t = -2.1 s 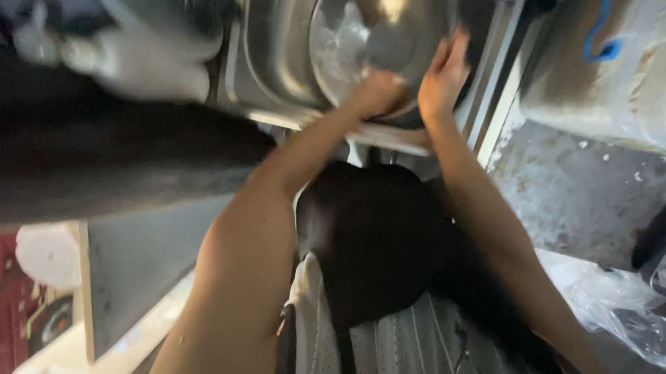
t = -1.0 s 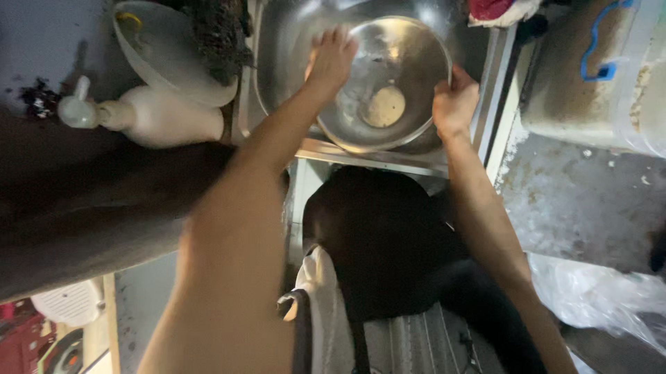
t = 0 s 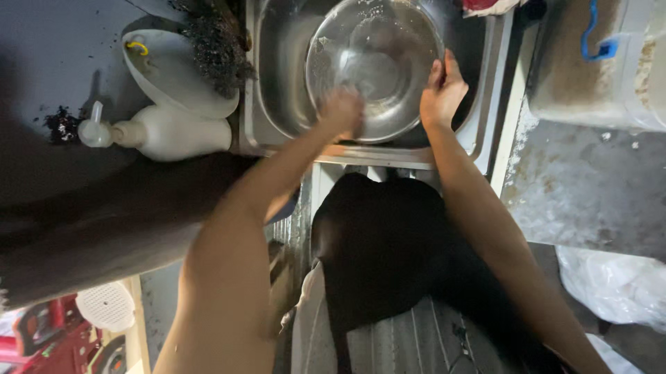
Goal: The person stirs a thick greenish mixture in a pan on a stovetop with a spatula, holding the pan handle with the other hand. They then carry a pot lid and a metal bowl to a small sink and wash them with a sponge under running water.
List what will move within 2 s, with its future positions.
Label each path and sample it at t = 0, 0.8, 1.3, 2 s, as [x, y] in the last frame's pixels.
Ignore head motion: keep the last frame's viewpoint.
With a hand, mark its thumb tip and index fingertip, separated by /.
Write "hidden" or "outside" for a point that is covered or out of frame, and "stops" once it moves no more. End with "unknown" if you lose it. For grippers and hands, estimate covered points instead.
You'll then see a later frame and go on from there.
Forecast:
stainless steel bowl: [375, 69] [374, 74] [383, 53] [382, 63]
pink sponge: hidden [335, 76] [327, 71] [296, 72]
left hand: [372, 117]/[377, 100] [353, 68]/[345, 50] [337, 73]/[328, 55] [296, 47]/[300, 39]
right hand: [440, 20]/[450, 3] [426, 41]/[450, 11] [342, 93]/[342, 71] [457, 18]/[433, 16]

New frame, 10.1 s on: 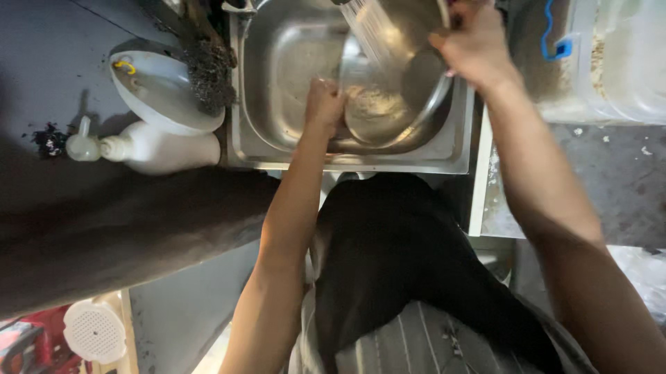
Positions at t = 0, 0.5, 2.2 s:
stainless steel bowl: [395, 73] [389, 47] [533, 205]
left hand: [332, 74]/[323, 60] [330, 30]/outside [513, 202]/[507, 197]
right hand: [429, 37]/[429, 23] [402, 111]/[407, 105] unknown

